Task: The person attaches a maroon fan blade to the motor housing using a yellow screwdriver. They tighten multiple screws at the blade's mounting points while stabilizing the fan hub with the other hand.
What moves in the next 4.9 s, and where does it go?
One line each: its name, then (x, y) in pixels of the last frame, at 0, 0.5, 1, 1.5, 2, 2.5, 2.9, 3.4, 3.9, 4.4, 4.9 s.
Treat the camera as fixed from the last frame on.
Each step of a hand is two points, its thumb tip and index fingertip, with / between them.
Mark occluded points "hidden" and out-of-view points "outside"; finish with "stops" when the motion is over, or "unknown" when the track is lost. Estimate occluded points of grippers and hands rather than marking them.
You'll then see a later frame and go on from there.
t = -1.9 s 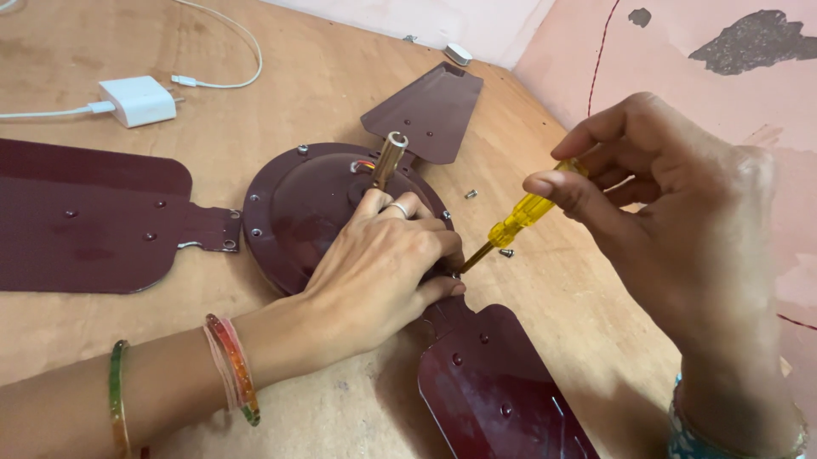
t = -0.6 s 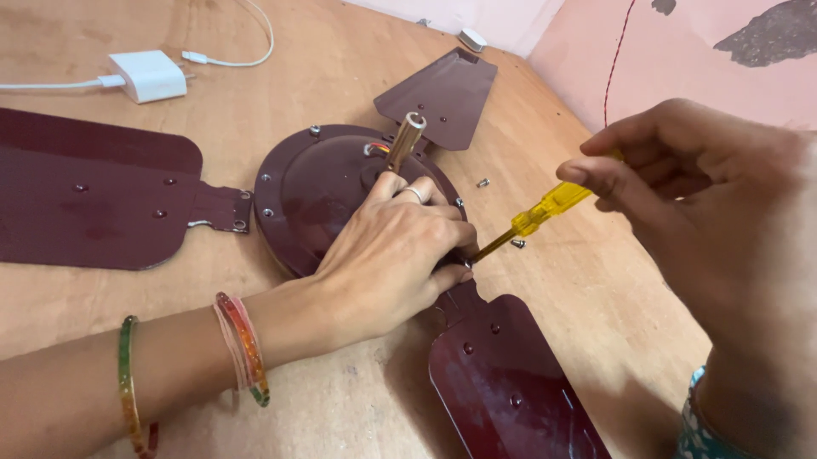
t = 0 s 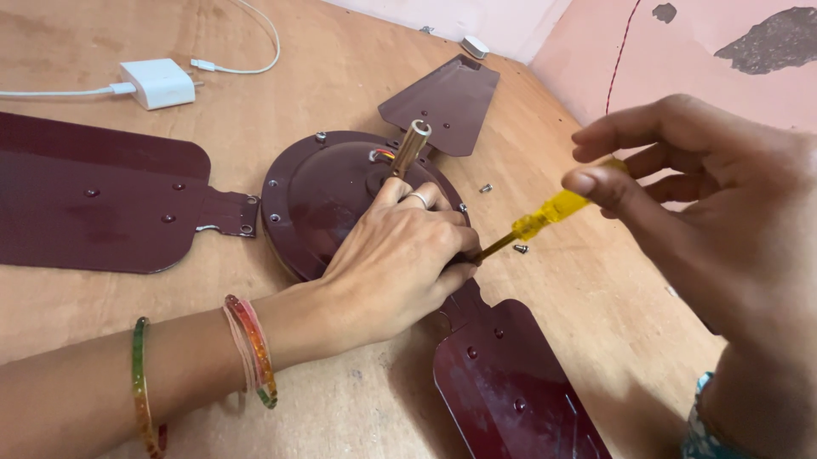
yellow screwdriver: (546, 214) (547, 215) (541, 214) (542, 213) (539, 212) (543, 214) (545, 212) (554, 194) (595, 227) (593, 330) (588, 330)
maroon fan blade: (514, 385) (514, 385) (514, 385) (514, 385) (514, 385) (514, 385) (514, 385) (514, 385) (514, 385) (524, 406) (527, 409)
small silver screw: (474, 264) (472, 263) (474, 270) (476, 265) (474, 265) (474, 262) (477, 265) (477, 268) (477, 272) (477, 276) (480, 279)
right hand: (579, 170)/(592, 139) (590, 174)/(601, 156) (570, 155)/(591, 149) (592, 170)/(587, 149) (591, 161)/(584, 146) (588, 159)/(599, 155) (579, 149)/(604, 159) (594, 112)/(613, 135) (607, 132)/(585, 130) (502, 311)/(550, 325) (499, 310)/(541, 333)

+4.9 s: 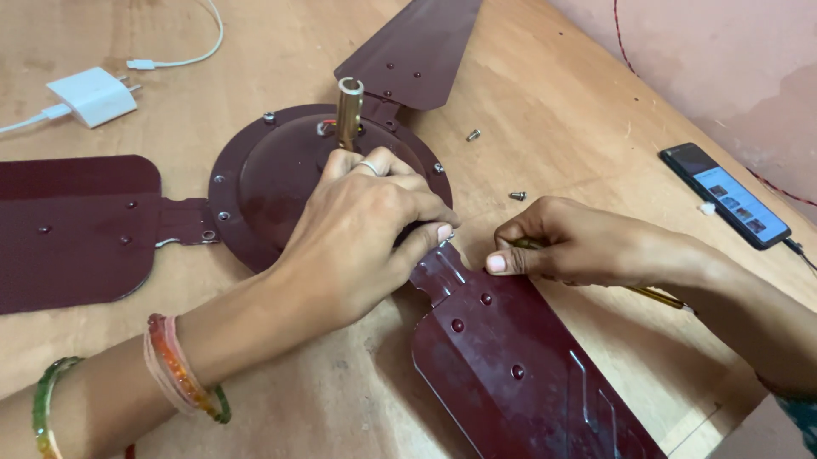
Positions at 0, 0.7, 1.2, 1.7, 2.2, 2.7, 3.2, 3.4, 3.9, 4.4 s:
yellow screwdriver: (587, 268) (589, 275) (587, 292) (545, 262) (509, 236) (527, 239) (537, 242) (533, 242) (526, 214) (483, 210)
maroon fan blade: (518, 366) (525, 376) (531, 369) (514, 377) (489, 369) (499, 364) (500, 361) (500, 359) (496, 362) (500, 366)
small silver screw: (451, 236) hidden hidden hidden hidden hidden hidden (496, 235) (467, 209) (426, 230)
left hand: (441, 235)/(445, 228) (480, 300)/(481, 253) (474, 323)/(469, 240) (465, 317)/(465, 223) (466, 344)/(455, 255) (459, 452)/(489, 413) (471, 451)/(503, 421) (475, 449)/(495, 416) (479, 449)/(494, 418) (492, 455)/(502, 431)
right hand: (486, 264)/(538, 279) (488, 273)/(531, 292) (490, 231)/(474, 265) (464, 284)/(449, 252) (476, 257)/(477, 233) (484, 246)/(483, 233) (497, 237)/(488, 230) (495, 248)/(487, 235) (484, 213)/(476, 193) (436, 234)/(431, 215)

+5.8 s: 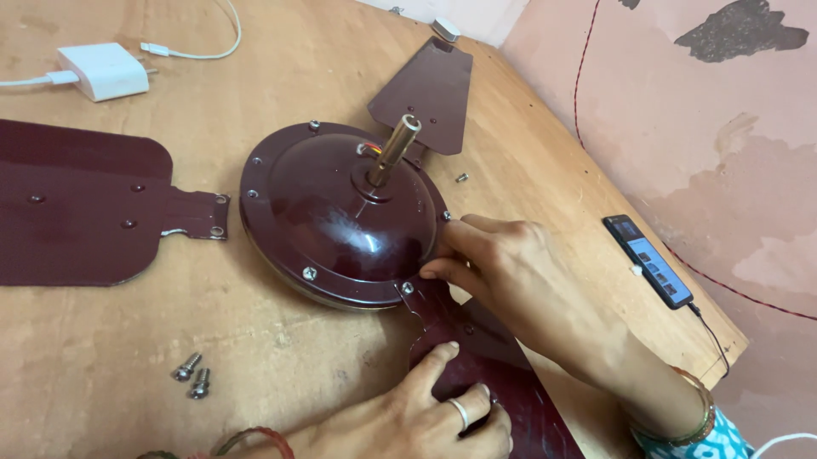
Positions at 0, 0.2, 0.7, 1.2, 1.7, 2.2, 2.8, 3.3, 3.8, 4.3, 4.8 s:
yellow screwdriver: hidden hidden (516, 243) (521, 213) (528, 179) (526, 198) (513, 197) (517, 204) (514, 212) (516, 205) (522, 218)
left hand: outside/(484, 437) (473, 458)/(489, 434) outside/(486, 431) (469, 318)/(506, 256) (391, 175)/(384, 126) (387, 174)/(366, 154) (388, 172)/(372, 148) stops
right hand: (426, 270)/(444, 262) (427, 270)/(452, 266) (455, 264)/(446, 232) (502, 187)/(484, 159) (560, 87)/(543, 125) (540, 126)/(527, 170) (514, 134)/(511, 173) (557, 191)/(523, 174) (523, 191)/(524, 165) (564, 182)/(539, 147) (530, 178)/(555, 163)

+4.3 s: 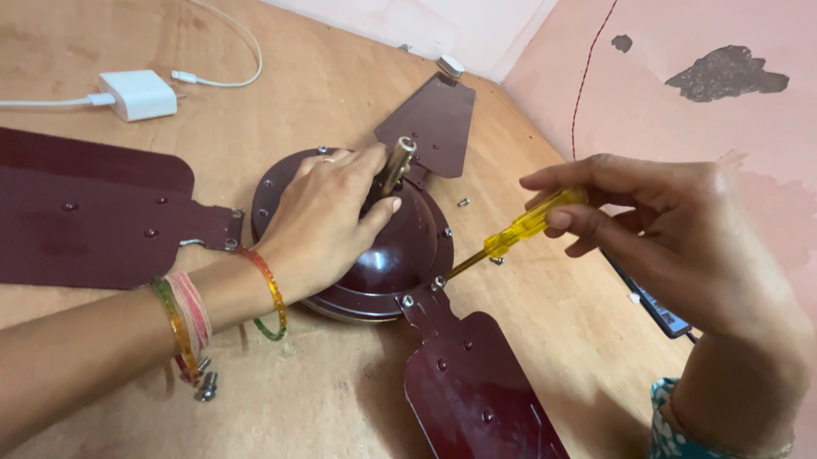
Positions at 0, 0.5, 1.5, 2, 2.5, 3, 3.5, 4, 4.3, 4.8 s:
right hand: (557, 214)/(535, 182) (524, 210)/(548, 197) (544, 197)/(561, 190) (562, 227)/(532, 192) (550, 191)/(574, 184) (572, 214)/(547, 170) (546, 190)/(566, 193) (531, 190)/(584, 204) (561, 218)/(535, 189) (542, 192)/(565, 187)

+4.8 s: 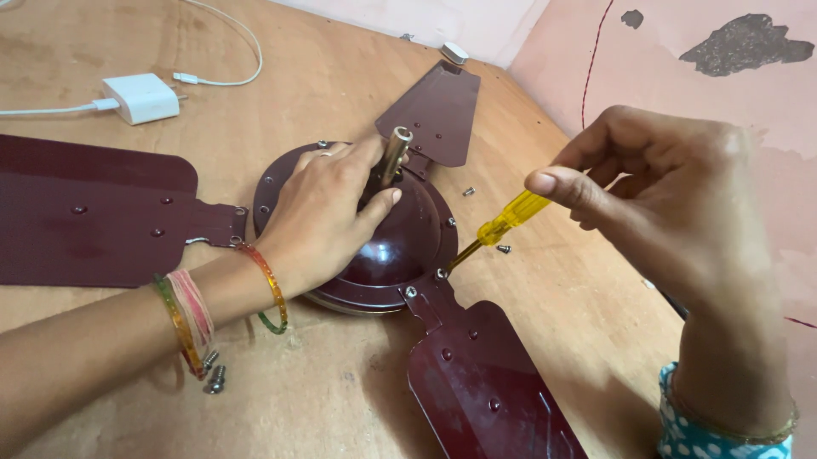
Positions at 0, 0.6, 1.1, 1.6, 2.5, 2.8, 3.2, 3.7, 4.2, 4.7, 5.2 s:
right hand: (540, 174)/(565, 169) (526, 167)/(570, 185) (559, 187)/(543, 157) (538, 169)/(561, 188) (550, 195)/(529, 164) (531, 183)/(554, 181) (528, 171)/(544, 167) (555, 201)/(528, 170) (523, 183)/(553, 185) (541, 197)/(525, 162) (549, 178)/(544, 154)

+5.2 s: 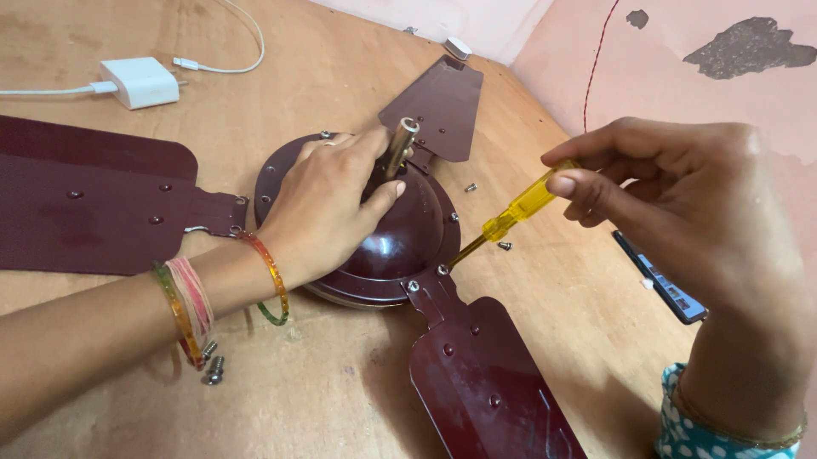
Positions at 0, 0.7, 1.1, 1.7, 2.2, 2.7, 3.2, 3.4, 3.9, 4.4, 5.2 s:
yellow screwdriver: (509, 218) (510, 221) (507, 221) (507, 223) (508, 225) (508, 225) (516, 234) (512, 233) stops
right hand: (560, 176)/(556, 153) (543, 168)/(550, 153) (568, 182)/(554, 161) (555, 178)/(564, 167) (563, 207)/(543, 175) (552, 203)/(547, 177) (541, 187)/(587, 202) (526, 186)/(557, 185) (562, 215)/(541, 180) (543, 191)/(581, 183) (568, 209)/(546, 178)

